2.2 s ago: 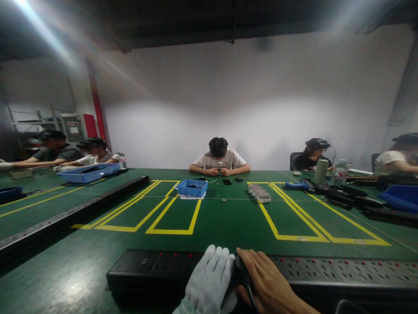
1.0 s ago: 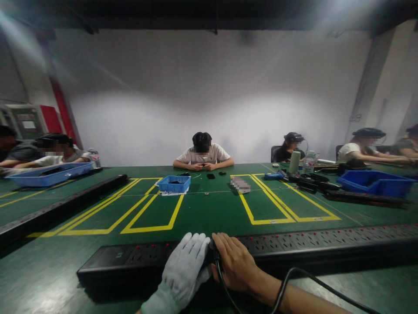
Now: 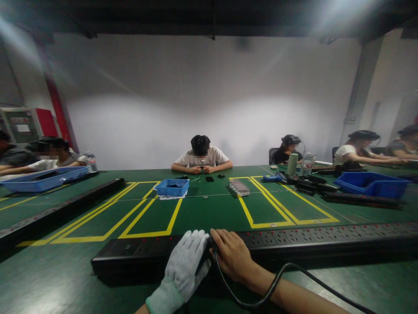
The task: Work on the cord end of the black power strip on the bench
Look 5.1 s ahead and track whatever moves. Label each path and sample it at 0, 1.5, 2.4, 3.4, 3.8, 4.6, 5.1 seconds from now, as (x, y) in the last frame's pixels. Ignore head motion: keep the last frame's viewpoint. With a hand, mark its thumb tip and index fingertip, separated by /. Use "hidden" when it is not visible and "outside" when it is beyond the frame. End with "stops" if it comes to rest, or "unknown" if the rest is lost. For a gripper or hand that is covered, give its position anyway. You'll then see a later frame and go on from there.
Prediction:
black power plug with cord: (212, 245) (215, 238) (213, 237) (214, 239) (214, 240) (214, 241) (217, 235)
right hand: (215, 250)/(210, 232) (206, 249)/(212, 235) (206, 252)/(210, 233) (206, 251)/(209, 236) (206, 250)/(206, 236) (206, 249)/(208, 237) (208, 235)/(209, 228)

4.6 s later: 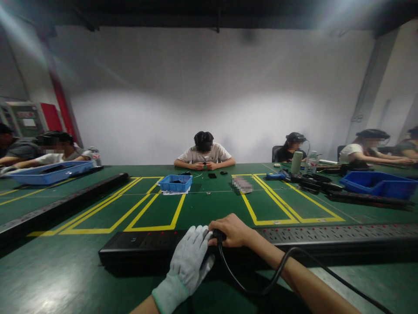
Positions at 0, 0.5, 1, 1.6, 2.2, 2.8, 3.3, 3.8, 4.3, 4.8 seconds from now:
black power plug with cord: (218, 235) (221, 230) (219, 224) (206, 226) (204, 239) (204, 239) (205, 237) stops
left hand: (205, 252)/(211, 233) (209, 252)/(210, 229) (204, 249)/(199, 226) stops
right hand: (210, 244)/(212, 232) (213, 230)/(213, 223) (211, 224)/(214, 221) (199, 227)/(203, 224) (200, 234)/(205, 232) stops

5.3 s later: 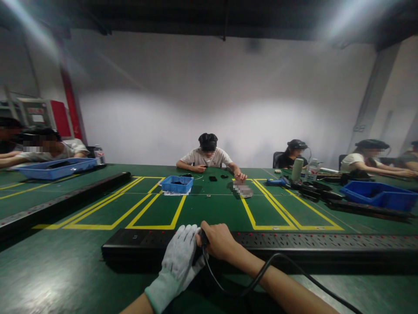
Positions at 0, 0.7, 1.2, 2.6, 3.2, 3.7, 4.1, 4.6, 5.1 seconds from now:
right hand: (199, 236)/(205, 231) (199, 236)/(203, 228) (196, 239)/(201, 231) (196, 239)/(200, 230) (196, 239)/(200, 231) (196, 239)/(200, 230) (196, 239)/(198, 225) stops

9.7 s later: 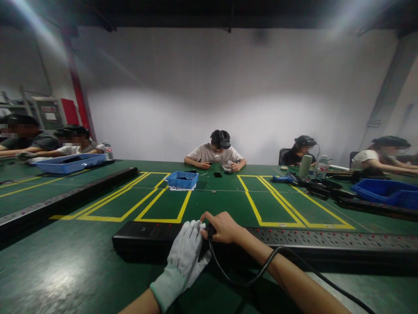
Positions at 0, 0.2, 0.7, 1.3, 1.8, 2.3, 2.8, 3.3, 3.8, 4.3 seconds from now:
black power plug with cord: (210, 229) (210, 229) (210, 229) (211, 228) (210, 224) (210, 219) (196, 228) (196, 226) (196, 232) (196, 232)
left hand: (204, 247)/(203, 226) (205, 247)/(204, 226) (205, 247)/(204, 226) (204, 247)/(204, 226) (206, 246)/(204, 223) (199, 242)/(192, 219) (196, 238)/(194, 224) (199, 239)/(197, 225) (199, 241)/(196, 223) (199, 242)/(196, 222)
right hand: (203, 231)/(203, 218) (203, 232)/(202, 217) (203, 231)/(202, 214) (203, 231)/(201, 213) (204, 223)/(205, 212) (203, 214)/(207, 215) (190, 225)/(195, 220) (192, 223)/(196, 219) (194, 228)/(196, 223) (194, 229)/(196, 222)

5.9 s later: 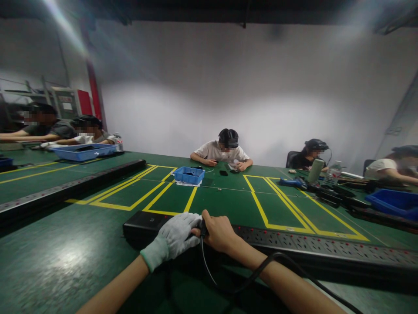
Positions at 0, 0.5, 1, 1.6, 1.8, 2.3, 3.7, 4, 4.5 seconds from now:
left hand: (200, 238)/(202, 223) (193, 230)/(200, 220) stops

